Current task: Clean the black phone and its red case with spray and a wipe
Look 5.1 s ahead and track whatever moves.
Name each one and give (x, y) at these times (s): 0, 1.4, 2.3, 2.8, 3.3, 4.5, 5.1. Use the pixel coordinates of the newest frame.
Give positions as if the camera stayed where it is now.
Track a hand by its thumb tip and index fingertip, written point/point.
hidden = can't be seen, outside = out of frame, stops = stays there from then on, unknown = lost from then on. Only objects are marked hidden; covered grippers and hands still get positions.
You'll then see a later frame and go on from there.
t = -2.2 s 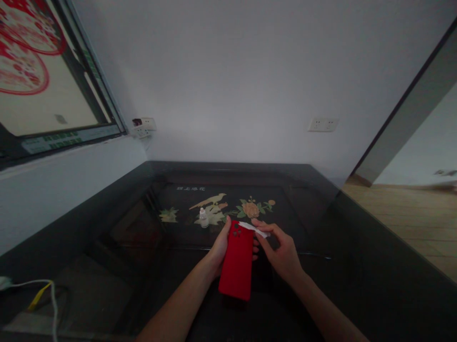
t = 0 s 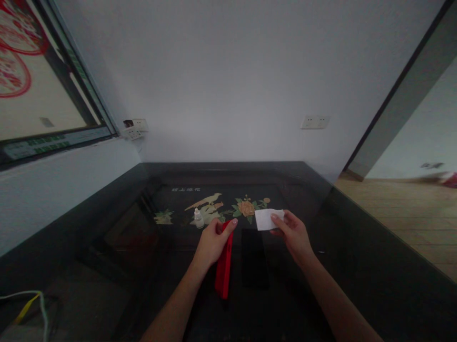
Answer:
red phone case: (224, 261) (235, 278) (216, 244) stops
black phone: (254, 258) (254, 258) (261, 250) (259, 249) (250, 243) hidden hidden
white wipe: (268, 219) (270, 218) (273, 217) (272, 218) (276, 214) (267, 216) (243, 269)
left hand: (234, 220)/(224, 233) (249, 232)/(234, 225) (268, 252)/(247, 239) (268, 252)/(246, 238) (259, 237)/(247, 225) unknown
right hand: (272, 216)/(274, 215) (274, 215)/(275, 215) (279, 213)/(277, 215) (277, 214)/(277, 214) (281, 211)/(284, 215) (268, 219)/(269, 218) (250, 276)/(247, 272)

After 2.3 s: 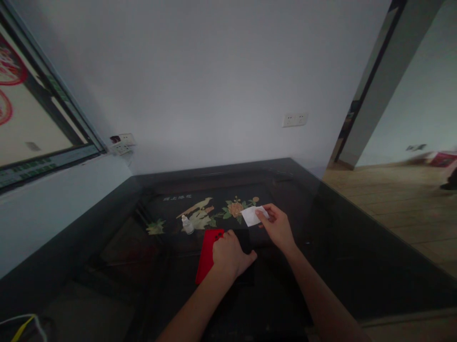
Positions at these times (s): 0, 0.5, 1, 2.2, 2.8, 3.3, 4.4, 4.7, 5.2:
black phone: (245, 248) (243, 247) (232, 242) hidden hidden (221, 241) (226, 242) (224, 245) (221, 244)
white wipe: (253, 216) (253, 216) (257, 212) (248, 215) (227, 268) (243, 229) (250, 212) (230, 239) (237, 236)
left hand: (253, 250)/(234, 239) (253, 249)/(233, 238) (242, 236)/(232, 226) unknown
right hand: (258, 211)/(259, 213) (256, 212)/(258, 212) (260, 209)/(265, 212) (249, 218)/(251, 217) (232, 274)/(231, 270) (244, 223)/(248, 224) (251, 215)/(253, 215) (234, 245)/(231, 242) (239, 232)/(243, 231)

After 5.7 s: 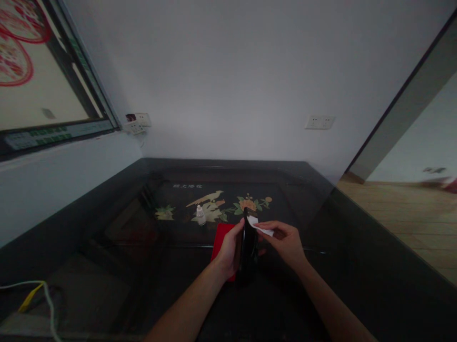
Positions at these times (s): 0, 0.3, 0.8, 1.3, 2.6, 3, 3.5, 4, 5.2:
white wipe: (258, 226) (251, 254) (268, 247) (266, 231) (262, 267) (266, 274) (284, 251) (285, 252) (293, 260)
left hand: (244, 220)/(258, 226) (239, 217)/(254, 223) (238, 216)/(247, 227) (236, 217)/(246, 226) (236, 216)/(245, 228) (235, 216)/(244, 227) (237, 216)/(245, 226) (237, 216)/(246, 227) (238, 220)/(238, 224)
right hand: (260, 233)/(261, 230) (254, 268)/(252, 260) (266, 239)/(269, 238) (268, 241)/(261, 232) (270, 272)/(254, 262) (277, 283)/(256, 270) (292, 262)/(279, 245) (296, 266)/(279, 252) (250, 233)/(246, 232)

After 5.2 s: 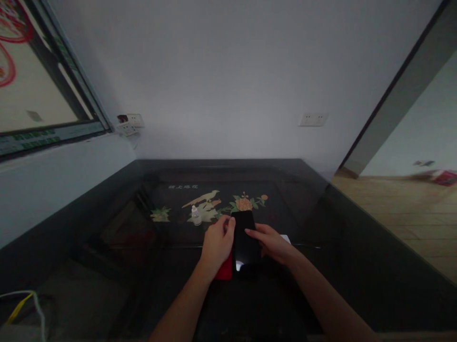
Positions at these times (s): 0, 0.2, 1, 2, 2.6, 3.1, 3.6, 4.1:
red phone case: (225, 270) (224, 256) (229, 245) (239, 254) (238, 255) (233, 242) (232, 251) (229, 256)
black phone: (246, 242) (249, 237) (249, 237) (248, 242) (246, 240) (243, 234) (240, 238) (236, 244)
left hand: (233, 219)/(234, 223) (221, 224)/(216, 225) (223, 219)/(224, 221) (235, 218)/(236, 224) (230, 214)/(233, 221) (224, 213)/(228, 219) (225, 211)/(226, 220) (231, 212)/(229, 214)
right hand: (245, 231)/(242, 231) (249, 226)/(246, 228) (248, 225)/(245, 229) (250, 226)/(245, 234) (250, 226)/(246, 236) (252, 220)/(253, 219) (244, 236)/(239, 240) (241, 240)/(236, 245)

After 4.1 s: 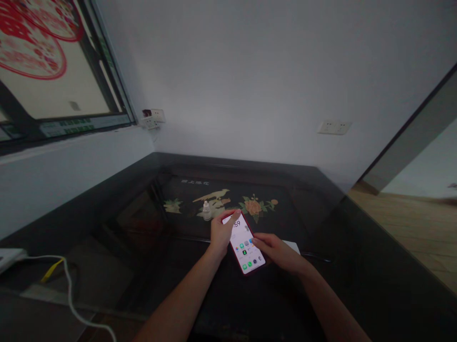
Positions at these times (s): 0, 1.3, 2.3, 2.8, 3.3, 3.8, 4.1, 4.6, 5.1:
red phone case: (236, 255) (236, 246) (238, 239) (249, 249) (253, 259) (257, 261) stops
black phone: (244, 243) (244, 234) (239, 239) (248, 249) (252, 259) (257, 262) stops
left hand: (242, 212)/(239, 213) (227, 209)/(230, 210) (252, 230)/(237, 212) (253, 241)/(246, 220) (255, 243)/(242, 223) (256, 247)/(245, 226) (255, 247)/(245, 225) (256, 245)/(248, 229) (235, 211)/(236, 219)
right hand: (249, 240)/(243, 244) (246, 270)/(239, 239) (243, 281)/(236, 248) (254, 258)/(249, 253) (259, 230)/(258, 231) (259, 231)/(257, 233) (258, 232)/(257, 234) (259, 232)/(258, 234) (262, 225)/(261, 229)

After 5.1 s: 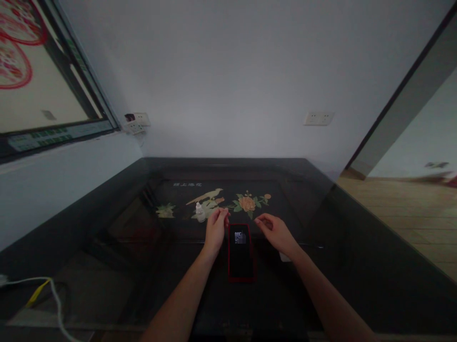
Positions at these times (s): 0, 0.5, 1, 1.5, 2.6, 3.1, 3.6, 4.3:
left hand: (228, 209)/(230, 218) (225, 216)/(224, 221) (239, 225)/(226, 224) (252, 242)/(234, 228) stops

